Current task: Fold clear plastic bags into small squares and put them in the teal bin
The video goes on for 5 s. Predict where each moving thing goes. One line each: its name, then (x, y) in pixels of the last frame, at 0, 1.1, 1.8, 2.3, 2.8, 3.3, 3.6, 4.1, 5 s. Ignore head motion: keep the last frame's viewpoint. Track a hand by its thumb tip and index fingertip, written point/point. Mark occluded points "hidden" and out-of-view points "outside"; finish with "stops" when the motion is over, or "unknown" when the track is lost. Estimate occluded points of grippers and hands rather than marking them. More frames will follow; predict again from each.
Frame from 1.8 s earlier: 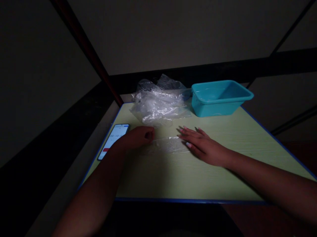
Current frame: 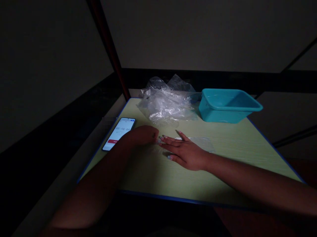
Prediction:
left hand: (154, 140)/(153, 143) (160, 146)/(162, 134) (154, 151)/(152, 138) (153, 151)/(148, 138) (156, 152)/(155, 137) (156, 150)/(154, 138) (157, 150)/(152, 136) (159, 146)/(160, 132) (157, 156)/(160, 143)
right hand: (168, 158)/(159, 145) (168, 159)/(161, 144) (166, 159)/(160, 144) (166, 156)/(160, 141) (165, 159)/(158, 142) (171, 157)/(167, 137) (187, 152)/(179, 133) (206, 134)/(203, 131) (197, 138)/(201, 137)

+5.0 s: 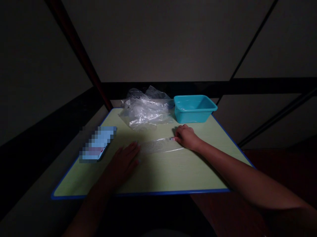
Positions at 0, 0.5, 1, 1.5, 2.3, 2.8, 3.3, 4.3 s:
clear folded plastic bag: (159, 146) (159, 145) (160, 145) (160, 145) (166, 141) (165, 143) (162, 143) (155, 142)
left hand: (136, 159)/(140, 147) (137, 160)/(140, 147) (137, 158)/(139, 146) (138, 159)/(139, 145) (153, 131)/(150, 122) (151, 148)/(149, 139) (143, 147)/(145, 142) (144, 142)/(143, 148)
right hand: (173, 138)/(176, 138) (175, 136)/(178, 139) (176, 137)/(179, 140) (177, 136)/(180, 140) (184, 133)/(187, 137) (182, 133)/(186, 137) (183, 134)/(188, 137) (163, 123)/(168, 128)

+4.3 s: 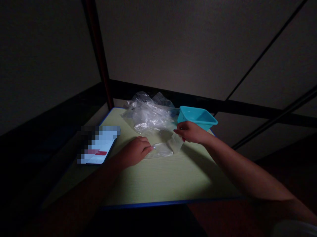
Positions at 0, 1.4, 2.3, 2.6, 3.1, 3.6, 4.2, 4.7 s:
clear folded plastic bag: (164, 148) (158, 150) (158, 151) (158, 152) (157, 152) (157, 151) (157, 150) (154, 150)
left hand: (153, 147)/(150, 153) (156, 143)/(149, 149) (153, 148)/(152, 148) (155, 143)/(150, 149) (153, 149)/(151, 150) (150, 144)/(147, 147) (150, 147)/(150, 148) (146, 147)/(144, 148)
right hand: (174, 131)/(180, 136) (160, 139)/(161, 146) (164, 145)/(158, 146) (163, 149)/(162, 147) (161, 148)/(161, 145) (156, 143)/(163, 145) (157, 142)/(162, 144) (156, 142)/(153, 142)

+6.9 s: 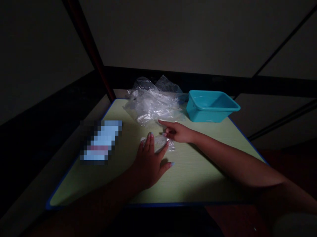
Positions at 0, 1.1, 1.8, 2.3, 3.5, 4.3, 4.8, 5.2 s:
clear folded plastic bag: (158, 144) (161, 143) (164, 145) (166, 142) (163, 145) (165, 146) stops
left hand: (171, 164)/(168, 143) (166, 156)/(163, 139) (168, 156)/(166, 138) (168, 146)/(172, 136) (166, 145)/(174, 139) (171, 156)/(176, 142) (171, 157)/(178, 141) (170, 154)/(177, 143)
right hand: (164, 135)/(157, 121) (169, 137)/(163, 130) (180, 174)/(170, 150) (179, 173)/(171, 149) (174, 163)/(169, 152) (169, 165)/(175, 148) (170, 165)/(174, 155) (170, 163)/(176, 155)

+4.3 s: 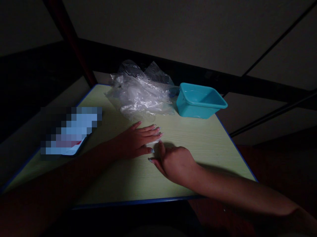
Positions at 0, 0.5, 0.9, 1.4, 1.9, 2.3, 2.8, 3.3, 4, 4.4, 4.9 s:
left hand: (154, 151)/(162, 136) (154, 152)/(163, 136) (154, 149)/(162, 138) (154, 149)/(160, 129) (154, 148)/(161, 131) (154, 148)/(159, 125) (148, 141)/(148, 124) (140, 131)/(147, 112) (158, 158)/(157, 134) (166, 164)/(166, 137) (158, 158)/(154, 133)
right hand: (151, 161)/(160, 143) (152, 161)/(158, 150) (153, 159)/(160, 150) (155, 155)/(163, 151) (157, 154)/(161, 148) (152, 164)/(151, 139) (154, 172)/(152, 141) (153, 163)/(145, 142) (155, 167)/(146, 147) stops

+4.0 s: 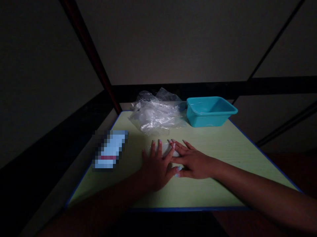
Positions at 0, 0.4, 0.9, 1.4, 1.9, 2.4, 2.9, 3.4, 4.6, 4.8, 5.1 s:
left hand: (177, 169)/(173, 146) (185, 173)/(181, 147) (177, 168)/(170, 145) (176, 162)/(172, 142) (173, 158)/(170, 139) (168, 158)/(157, 141) (184, 177)/(182, 148) (177, 167)/(175, 144) (176, 164)/(171, 142) (183, 171)/(180, 145) (174, 158)/(172, 138)
right hand: (176, 176)/(165, 158) (176, 177)/(165, 158) (176, 177)/(165, 158) (176, 172)/(168, 151) (175, 173)/(170, 142) (173, 171)/(173, 143) (175, 178)/(166, 152) (175, 178)/(167, 151) (174, 178)/(167, 151) (175, 178)/(167, 152) (175, 167)/(169, 143)

